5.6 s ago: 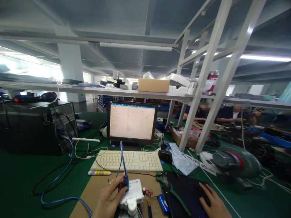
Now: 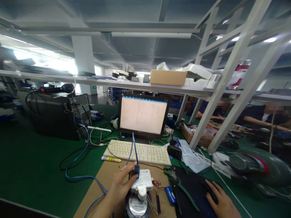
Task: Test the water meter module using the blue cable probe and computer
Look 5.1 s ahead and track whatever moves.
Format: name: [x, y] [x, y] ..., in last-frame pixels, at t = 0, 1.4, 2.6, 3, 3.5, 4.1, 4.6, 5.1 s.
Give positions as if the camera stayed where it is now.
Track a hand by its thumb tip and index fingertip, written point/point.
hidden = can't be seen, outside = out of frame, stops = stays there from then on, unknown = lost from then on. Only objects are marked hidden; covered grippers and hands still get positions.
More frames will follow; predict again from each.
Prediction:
blue cable probe: [137, 170] [137, 171] [136, 162] [136, 163] [137, 167] [137, 169] stops
left hand: [135, 175]/[136, 164] [134, 176]/[136, 165] [137, 169]/[136, 155] [137, 170]/[136, 155] [137, 175]/[137, 160] [136, 176]/[136, 163] [136, 176]/[137, 164] [135, 176]/[136, 166]

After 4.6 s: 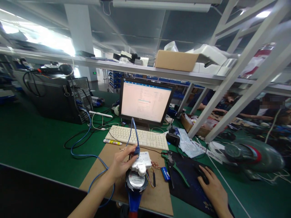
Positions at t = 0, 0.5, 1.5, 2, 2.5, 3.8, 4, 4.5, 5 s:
right hand: [200, 174]/[200, 166] [199, 173]/[199, 165] [199, 173]/[199, 164] [199, 173]/[199, 164] [199, 173]/[200, 164] [143, 175]/[142, 160] [143, 174]/[142, 161] stops

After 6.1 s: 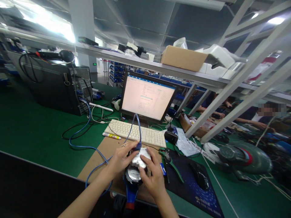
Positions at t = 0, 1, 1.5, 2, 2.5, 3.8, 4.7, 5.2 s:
black computer mouse: [201, 177] [201, 177] [201, 177] [201, 177] [201, 177] [201, 177] [197, 170] [197, 172]
right hand: [142, 168]/[140, 157] [142, 168]/[140, 157] [141, 168]/[140, 157] [141, 168]/[140, 157] [141, 169]/[140, 157] [142, 167]/[141, 156] [193, 169]/[198, 162] [194, 171]/[194, 164]

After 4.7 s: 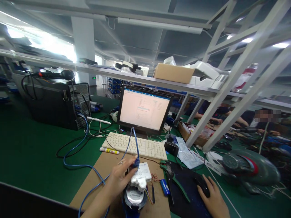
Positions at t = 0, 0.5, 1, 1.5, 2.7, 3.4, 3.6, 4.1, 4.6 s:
blue cable probe: [136, 163] [137, 163] [137, 163] [137, 163] [137, 163] [137, 163] [137, 163] [124, 157] [89, 168]
black computer mouse: [203, 185] [204, 188] [203, 188] [203, 186] [202, 185] [201, 185] [201, 185] [203, 187] [209, 193]
left hand: [135, 169]/[137, 159] [134, 169]/[136, 160] [134, 169]/[136, 160] [134, 169]/[136, 159] [134, 169]/[136, 159] [134, 169]/[136, 159] [134, 169]/[136, 159] [125, 162]/[122, 149] [97, 168]/[83, 159]
right hand: [199, 185]/[203, 175] [200, 187]/[199, 178] [200, 188]/[199, 178] [199, 186]/[198, 176] [199, 185]/[198, 176] [199, 186]/[198, 176] [199, 186]/[198, 176] [200, 187]/[204, 176] [166, 193]/[162, 180]

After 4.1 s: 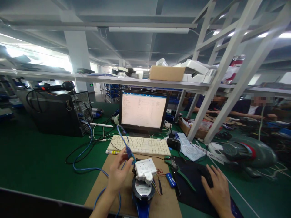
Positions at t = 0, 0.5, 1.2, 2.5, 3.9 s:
blue cable probe: [130, 154] [99, 169] [98, 174] [98, 174] hidden
white plastic module cover: [145, 169] [145, 169] [144, 157] [139, 147] [144, 163]
blue battery with wires: [171, 180] [171, 181] [170, 178] [144, 164] hidden
black computer mouse: [207, 176] [213, 181] stops
left hand: [131, 159]/[127, 147] [106, 168]/[92, 162] [148, 167]/[139, 146] [143, 156]/[135, 138] [139, 167]/[142, 153]
right hand: [203, 176]/[207, 165] [173, 186]/[168, 174] [172, 183]/[168, 169] [150, 174]/[146, 164] [147, 186]/[146, 173]

